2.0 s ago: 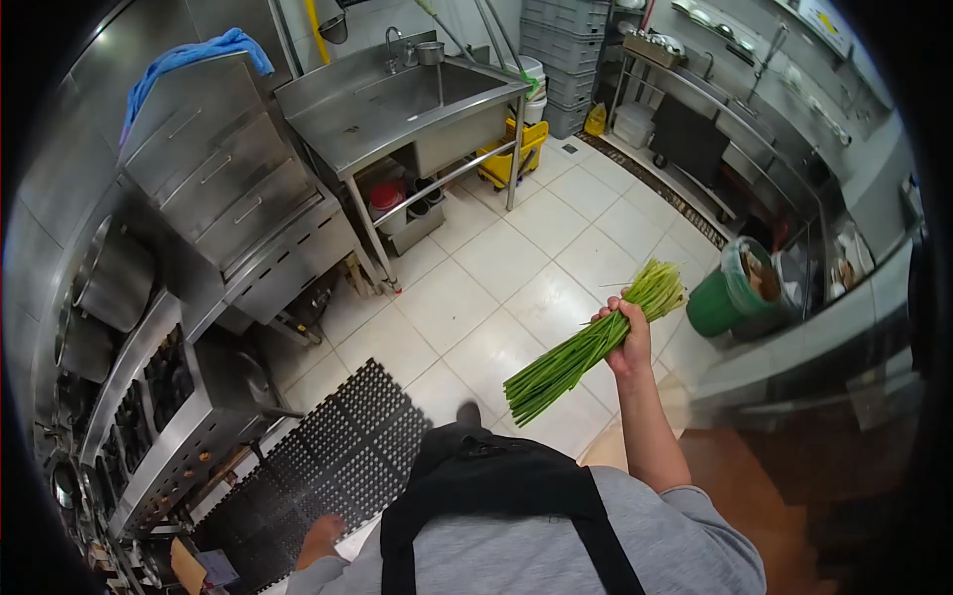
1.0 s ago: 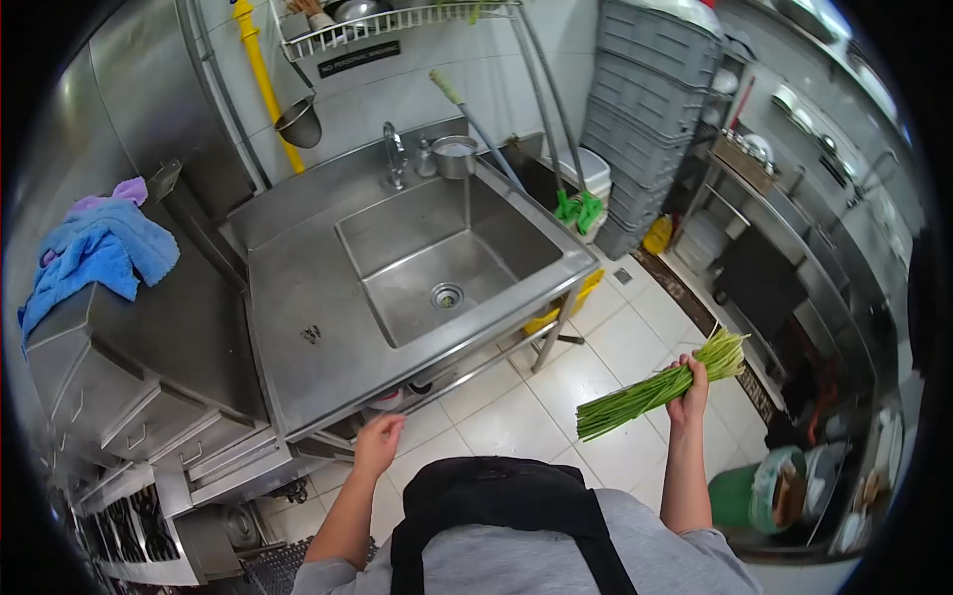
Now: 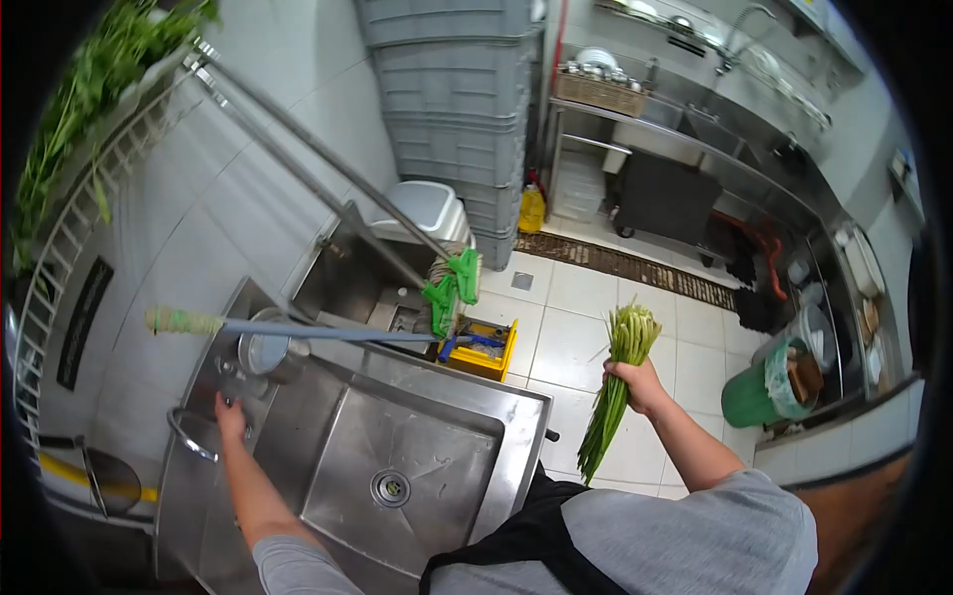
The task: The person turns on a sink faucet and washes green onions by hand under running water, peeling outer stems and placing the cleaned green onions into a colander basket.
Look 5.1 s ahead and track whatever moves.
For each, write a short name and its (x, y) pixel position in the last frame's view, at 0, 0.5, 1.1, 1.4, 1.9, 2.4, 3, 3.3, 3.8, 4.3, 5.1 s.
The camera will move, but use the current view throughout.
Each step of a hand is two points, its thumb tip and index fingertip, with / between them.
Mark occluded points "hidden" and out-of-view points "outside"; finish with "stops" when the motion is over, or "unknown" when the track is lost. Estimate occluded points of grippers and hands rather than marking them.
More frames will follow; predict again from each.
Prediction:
large bunch of green onions: (616, 387) (587, 391) (588, 416) (614, 430) (583, 438) (571, 434) (572, 439) (569, 445) (506, 472) (325, 499) (320, 531)
mesh colander basket with black handle: (109, 480) (109, 480) (106, 480) (106, 456) (146, 550) (151, 518) (138, 544) (137, 533) (146, 516) stops
left hand: (238, 400)/(217, 390) (267, 439)/(242, 418) unknown
right hand: (611, 366)/(613, 359) (581, 362)/(582, 354) (584, 391)/(585, 377) (611, 405)/(615, 393) (575, 417)/(577, 406) (560, 416)/(561, 400) (564, 423)/(565, 411) (557, 428)/(557, 416) (486, 457)/(486, 438) (294, 496)/(289, 488) (284, 533)/(279, 525)

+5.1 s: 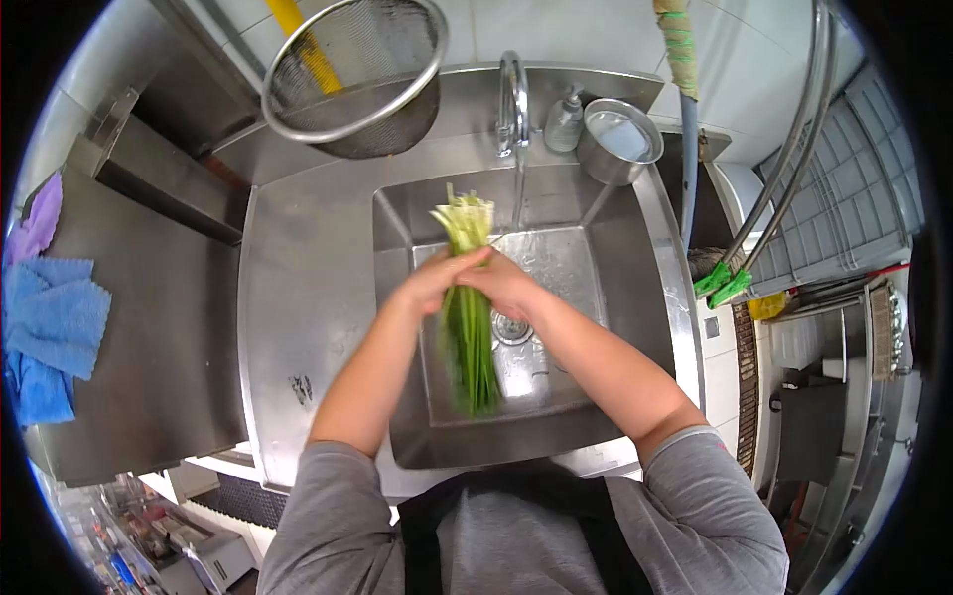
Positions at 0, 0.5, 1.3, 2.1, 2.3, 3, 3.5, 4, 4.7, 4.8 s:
large bunch of green onions: (469, 300) (339, 333) (330, 339) (322, 267) (316, 267) stops
small bunch of green onions: hidden hidden hidden hidden hidden (352, 253) (523, 259) (537, 267) stops
left hand: (481, 243)/(481, 242) (348, 290)/(312, 266) (340, 307)/(289, 277) (336, 248)/(333, 204) (341, 254)/(332, 210) (408, 233)/(393, 210) (528, 213)/(529, 199) (518, 183)/(528, 196) (525, 196)/(530, 201) (511, 189)/(518, 191)
right hand: (454, 268)/(451, 254) (346, 312)/(350, 304) (429, 280)/(430, 268) (507, 308)/(506, 299) (507, 290)/(505, 285) (499, 195)/(490, 209) (538, 203)/(519, 200) (531, 214)/(527, 216) (536, 218)/(532, 222) (535, 217)/(532, 222)

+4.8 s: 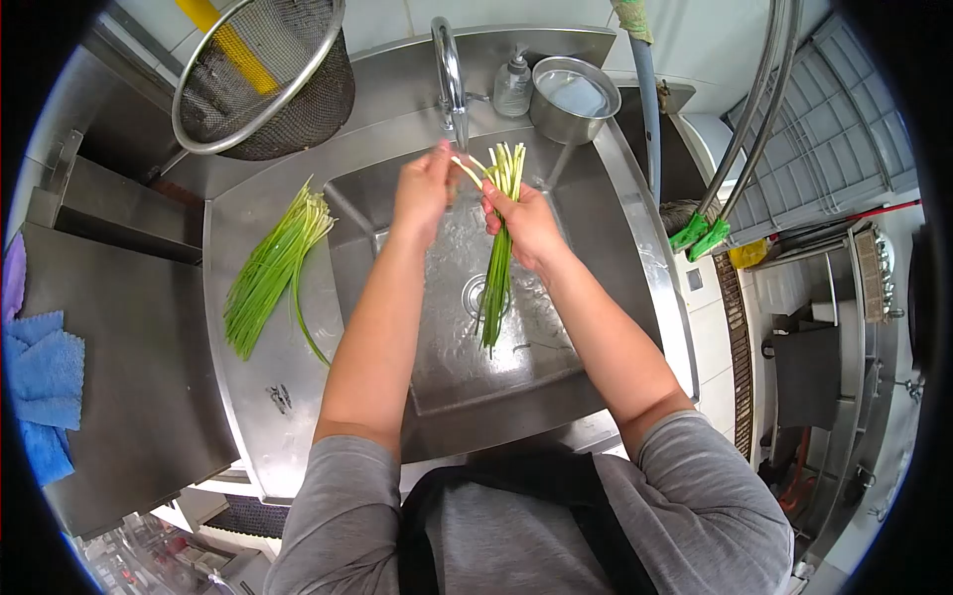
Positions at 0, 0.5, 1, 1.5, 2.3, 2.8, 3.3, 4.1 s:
small bunch of green onions: (499, 242) (486, 205) (496, 224) (495, 226) (540, 262) (479, 216) (495, 218) (494, 221)
small bunch of green onions: hidden hidden hidden hidden (459, 179) (442, 172) (421, 166) (433, 157)
left hand: (457, 161)/(465, 163) (444, 175)/(448, 165) (471, 144)/(478, 146) (474, 134)/(484, 134) (470, 129)/(486, 130) (463, 145)/(469, 150) (435, 127)/(437, 124) (466, 121)/(476, 128)
right hand: (486, 186)/(483, 193) (462, 168)/(459, 168) (479, 189)/(475, 191) (481, 190)/(477, 195) (531, 213)/(529, 220) (477, 169)/(467, 169) (489, 169)/(485, 170) (487, 187)/(482, 189)

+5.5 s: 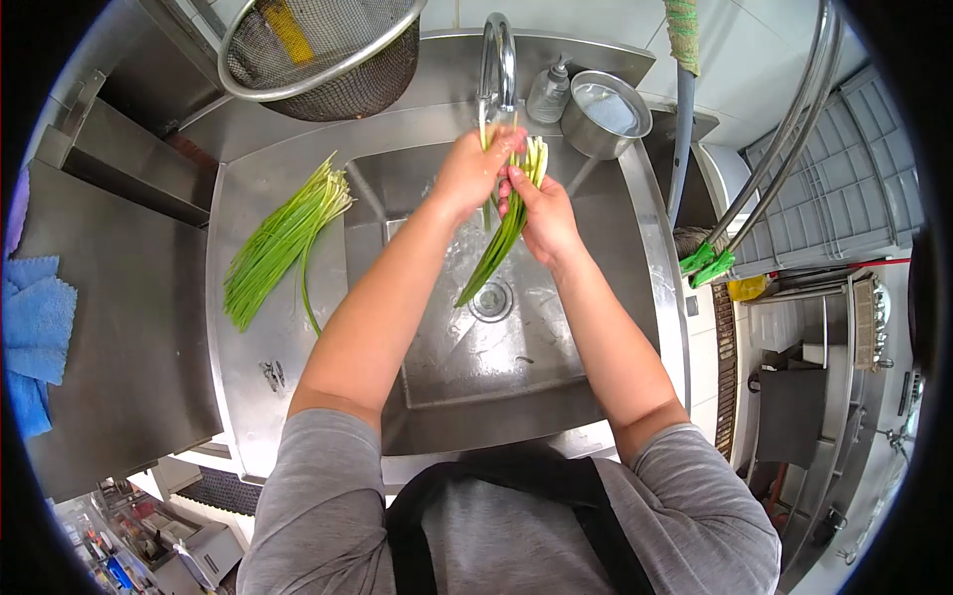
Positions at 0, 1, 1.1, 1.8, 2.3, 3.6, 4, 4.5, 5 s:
small bunch of green onions: (511, 223) (513, 211) (511, 211) (520, 202) (513, 202) (527, 98) (517, 89) (504, 77) (503, 74)
small bunch of green onions: (484, 167) (471, 176) (467, 174) (467, 190) (467, 187) (498, 190) stops
left hand: (511, 130)/(521, 143) (500, 148)/(505, 152) (497, 145)/(504, 149) (511, 149)/(514, 153) (514, 150)/(517, 154) (507, 145)/(516, 150) stops
right hand: (512, 170)/(499, 177) (508, 167)/(504, 163) (506, 166)/(502, 162) (512, 166)/(505, 164) (512, 155)/(500, 159) (522, 100)/(527, 101) (521, 93)/(517, 93) (517, 87)/(513, 87) (516, 83)/(513, 84)

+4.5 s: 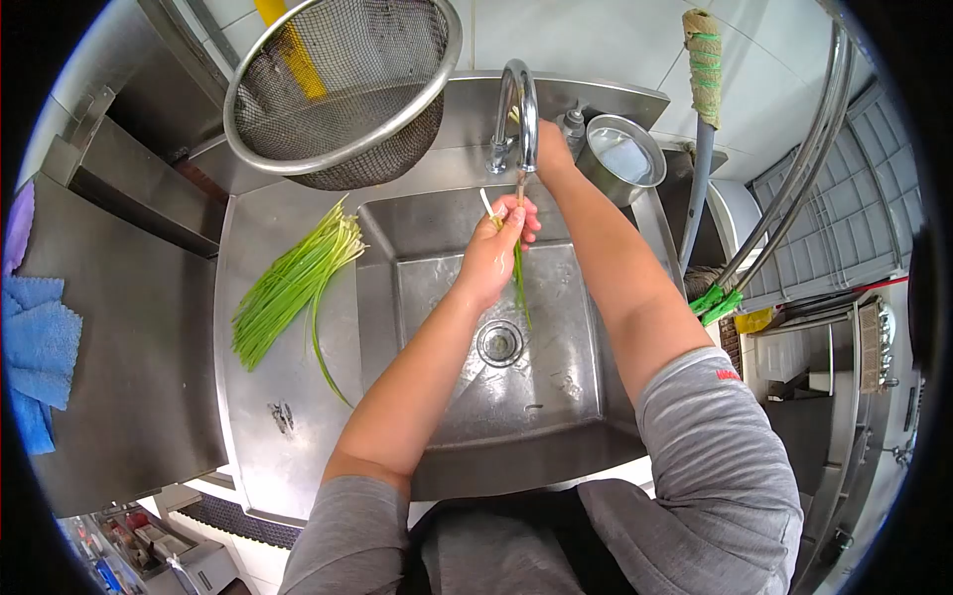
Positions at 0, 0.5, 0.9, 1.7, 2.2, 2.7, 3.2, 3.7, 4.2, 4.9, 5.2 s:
small bunch of green onions: (520, 122) (519, 120) (542, 215) (528, 293) (537, 252) (538, 250) (532, 285) (562, 292) (550, 272) (549, 247) (538, 243)
small bunch of green onions: (514, 253) (515, 251) (495, 239) (482, 202) (484, 237) (491, 242) (481, 209) (499, 217) (505, 239) (494, 252) (490, 256)
left hand: (522, 208)/(533, 212) (522, 204)/(533, 209) (502, 202)/(511, 204) (491, 146)/(502, 149) (511, 193)/(512, 188) (528, 197)/(525, 200) (495, 152)/(498, 160) (528, 168)/(533, 172) (533, 194)/(545, 194) (507, 203)/(517, 223) (506, 210)/(510, 218)
right hand: (533, 133)/(529, 132) (532, 130)/(528, 130) (536, 180)/(533, 184) (527, 247)/(519, 248) (540, 209)/(529, 205) (529, 212)/(521, 209) (525, 250)/(517, 264) (552, 257)/(549, 258) (520, 246)/(513, 242) (527, 204)/(519, 195) (520, 187)/(511, 190)

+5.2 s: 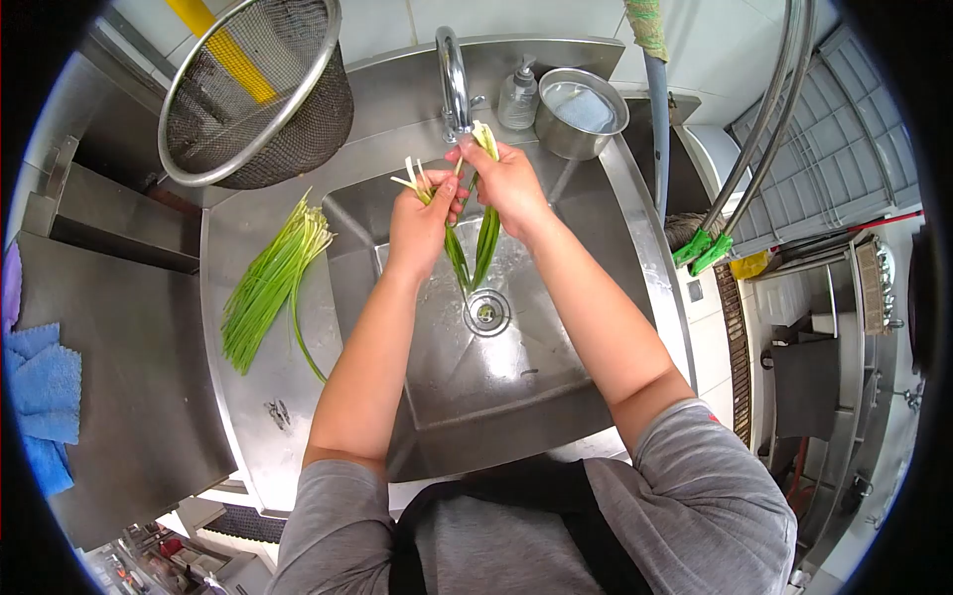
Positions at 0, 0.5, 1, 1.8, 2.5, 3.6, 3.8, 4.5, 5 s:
small bunch of green onions: (490, 204) (502, 223) (504, 220) (507, 181) (506, 183) (498, 207) (514, 158) (503, 169) (495, 177)
small bunch of green onions: (444, 225) (443, 221) (436, 209) (454, 234) (456, 253) (456, 208) (460, 225) (462, 213) (452, 224)
left hand: (453, 176)/(459, 183) (453, 172)/(457, 172) (446, 159)/(450, 159) (453, 181)/(465, 189) (459, 190)/(476, 194) (458, 158)/(464, 161) (464, 153)/(469, 164) (465, 161)/(476, 151) (452, 157)/(461, 170)
right hand: (463, 150)/(455, 155) (465, 180)/(461, 172) (485, 171)/(484, 176) (481, 132)/(474, 143) (482, 132)/(476, 140) (491, 152)/(489, 153) (500, 118)/(500, 105) (498, 119)/(490, 94) (483, 128)/(479, 124)

